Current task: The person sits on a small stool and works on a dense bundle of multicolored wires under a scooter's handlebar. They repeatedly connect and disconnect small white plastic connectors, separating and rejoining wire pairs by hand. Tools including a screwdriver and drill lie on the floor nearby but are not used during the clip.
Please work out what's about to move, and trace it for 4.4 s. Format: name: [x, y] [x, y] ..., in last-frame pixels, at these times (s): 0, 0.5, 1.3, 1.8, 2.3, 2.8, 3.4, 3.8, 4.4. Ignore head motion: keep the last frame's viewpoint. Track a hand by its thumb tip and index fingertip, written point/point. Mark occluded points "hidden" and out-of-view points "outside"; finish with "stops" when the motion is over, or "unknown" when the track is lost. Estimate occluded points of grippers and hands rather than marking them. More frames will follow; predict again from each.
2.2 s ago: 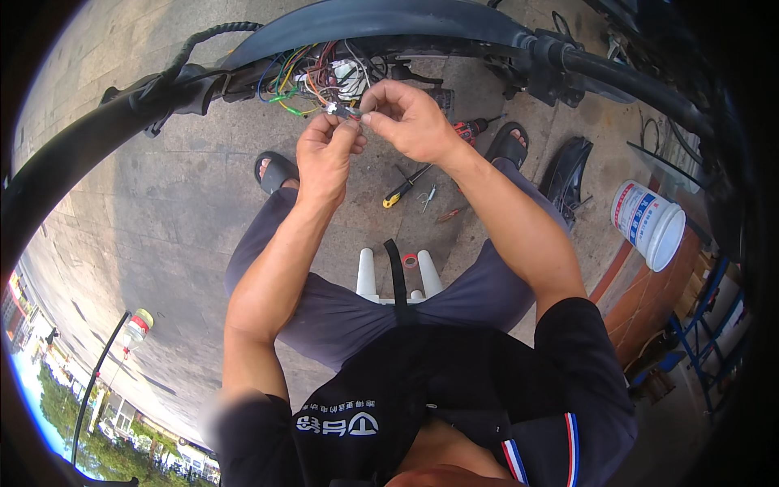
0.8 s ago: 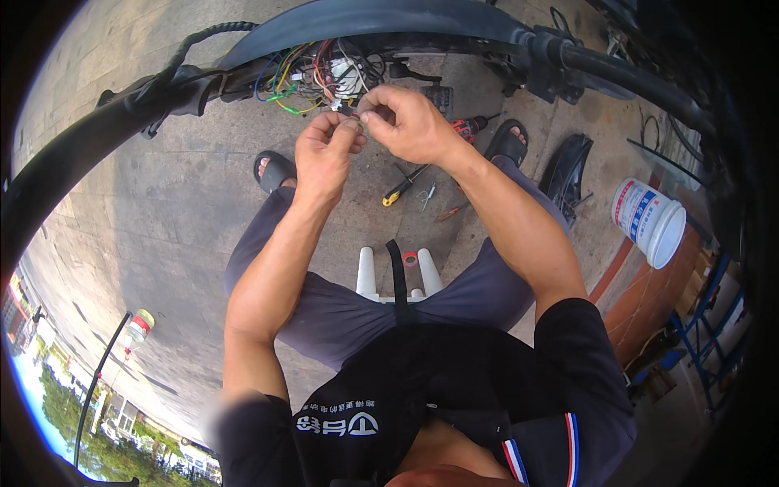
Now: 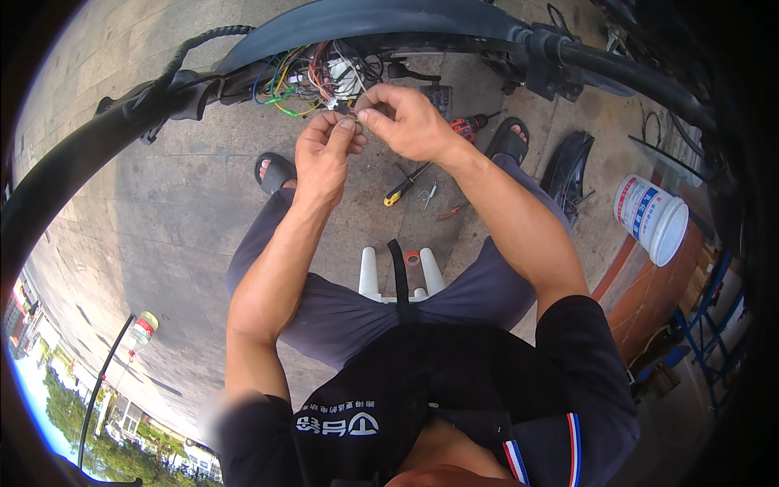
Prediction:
white and black wire connector: [337, 105] [335, 108] [337, 109] [348, 107] [349, 108] [346, 107] [348, 114] [361, 117] [362, 119]
left hand: [350, 119]/[352, 121] [343, 116]/[352, 122] [345, 119]/[354, 122] [319, 104]/[331, 109] [321, 108]/[330, 108] [320, 108]/[332, 107] [319, 107]/[330, 108] [336, 117]/[336, 116] [330, 100]/[339, 94]
right hand: [365, 114]/[360, 112] [367, 119]/[363, 113] [368, 118]/[365, 112] [374, 114]/[372, 110] [375, 114]/[373, 110] [373, 113]/[369, 110] [375, 117]/[375, 113] [389, 118]/[388, 113] [388, 126]/[387, 122]

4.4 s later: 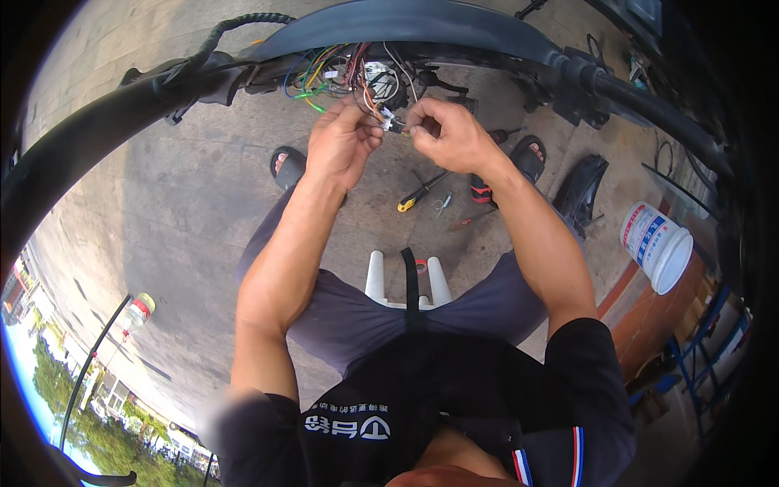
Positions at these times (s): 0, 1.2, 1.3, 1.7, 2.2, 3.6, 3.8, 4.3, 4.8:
white and black wire connector: [392, 124] [402, 122] [405, 120] [410, 107] [410, 109] [417, 96] [419, 91] [417, 94] [418, 105]
left hand: [362, 101]/[372, 96] [337, 89]/[333, 86] [331, 86]/[322, 76] [334, 85]/[326, 75] [326, 74]/[322, 72] [346, 97]/[348, 102] [324, 95]/[326, 103] [327, 88]/[327, 89] [327, 94]/[323, 91]
right hand: [417, 134]/[416, 130] [426, 128]/[423, 126] [426, 126]/[423, 124] [433, 117]/[430, 118] [432, 120]/[426, 119] [439, 106]/[437, 109] [443, 100]/[438, 103] [441, 103]/[438, 108] [438, 113]/[433, 115]

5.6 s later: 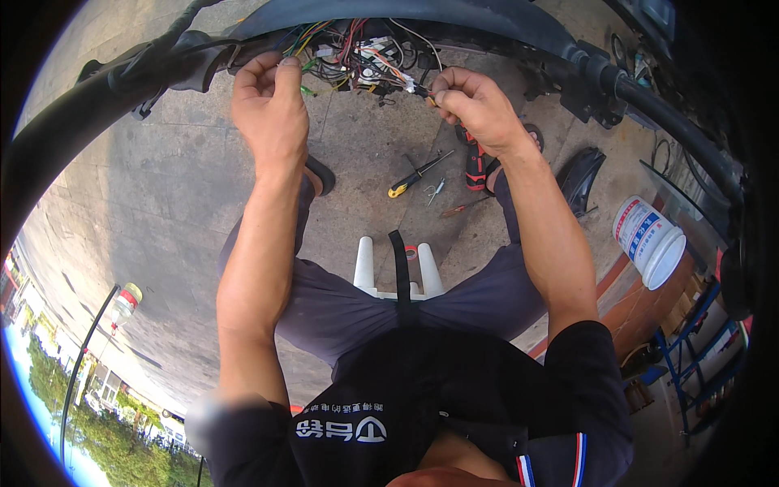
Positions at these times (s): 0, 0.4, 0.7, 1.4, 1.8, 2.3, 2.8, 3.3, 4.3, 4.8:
white and black wire connector: [415, 89] [412, 89] [413, 90] [411, 94] [409, 97] [410, 103] [407, 99] [407, 102] stops
left hand: [292, 59]/[281, 60] [329, 65]/[341, 66] [316, 51]/[329, 54] [311, 50]/[318, 51] [311, 54]/[318, 53] [312, 51]/[320, 52] [307, 56]/[313, 56] [322, 59]/[325, 61] stops
right hand: [440, 99]/[433, 99] [439, 99]/[434, 101] [440, 100]/[435, 101] [437, 105]/[433, 102] [436, 106]/[433, 105] [436, 109]/[436, 105] [436, 104]/[436, 99] [435, 108]/[434, 102] [434, 114]/[434, 106] [434, 115]/[434, 107]

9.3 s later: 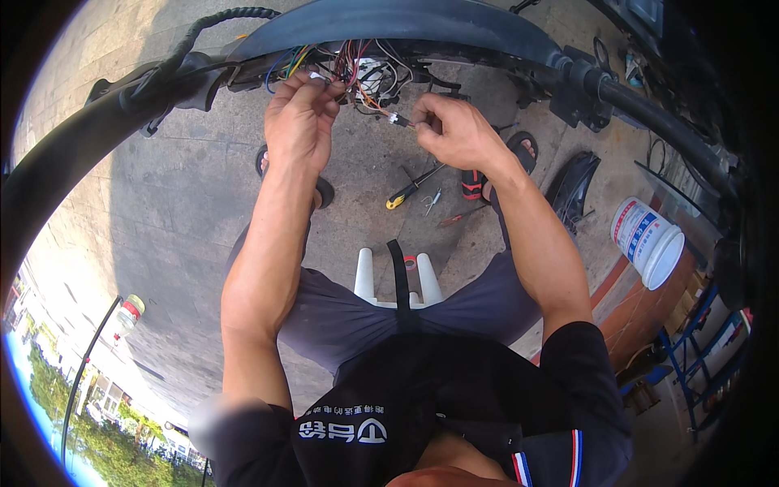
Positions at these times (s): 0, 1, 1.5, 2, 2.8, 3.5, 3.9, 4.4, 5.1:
white and black wire connector: [398, 119] [387, 119] [383, 113] [368, 101] [372, 104] [379, 108] [374, 108] [383, 111] [398, 116]
left hand: [318, 81]/[313, 76] [311, 87]/[305, 82] outside unknown
right hand: [423, 129]/[424, 121] [416, 128]/[413, 119] [400, 119]/[399, 107] [387, 114]/[380, 103] [391, 110]/[386, 100] [395, 118]/[391, 108] [392, 119]/[389, 109] [403, 123]/[402, 111] [419, 126]/[416, 125]

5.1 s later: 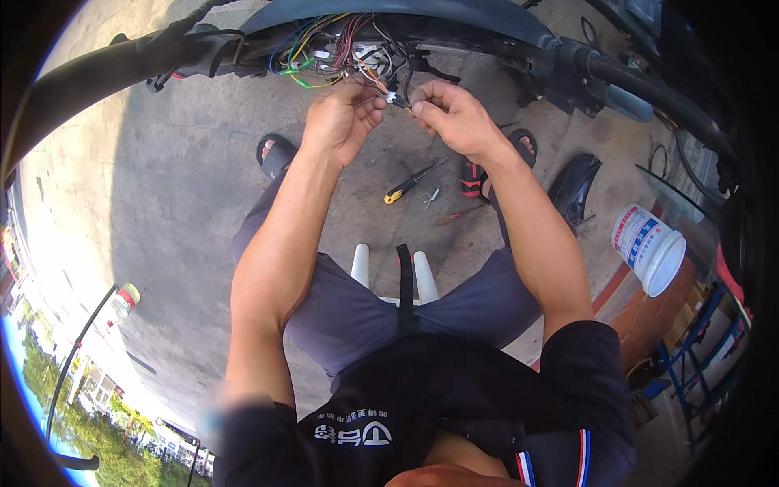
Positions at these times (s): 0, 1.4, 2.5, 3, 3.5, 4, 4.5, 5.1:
white and black wire connector: [394, 99] [415, 86] [416, 82] [414, 86] [414, 93] [420, 100] stops
left hand: [356, 79]/[371, 78] [319, 81]/[323, 78] [325, 69]/[321, 69] [323, 73]/[315, 72] [321, 73]/[311, 73] [320, 73]/[311, 71] [310, 72]/[307, 76] [328, 72]/[331, 68]
right hand: [415, 108]/[412, 108] [437, 91]/[432, 96] [432, 84]/[429, 88] [431, 89]/[427, 89] [420, 96]/[416, 92] [426, 103]/[426, 98] stops

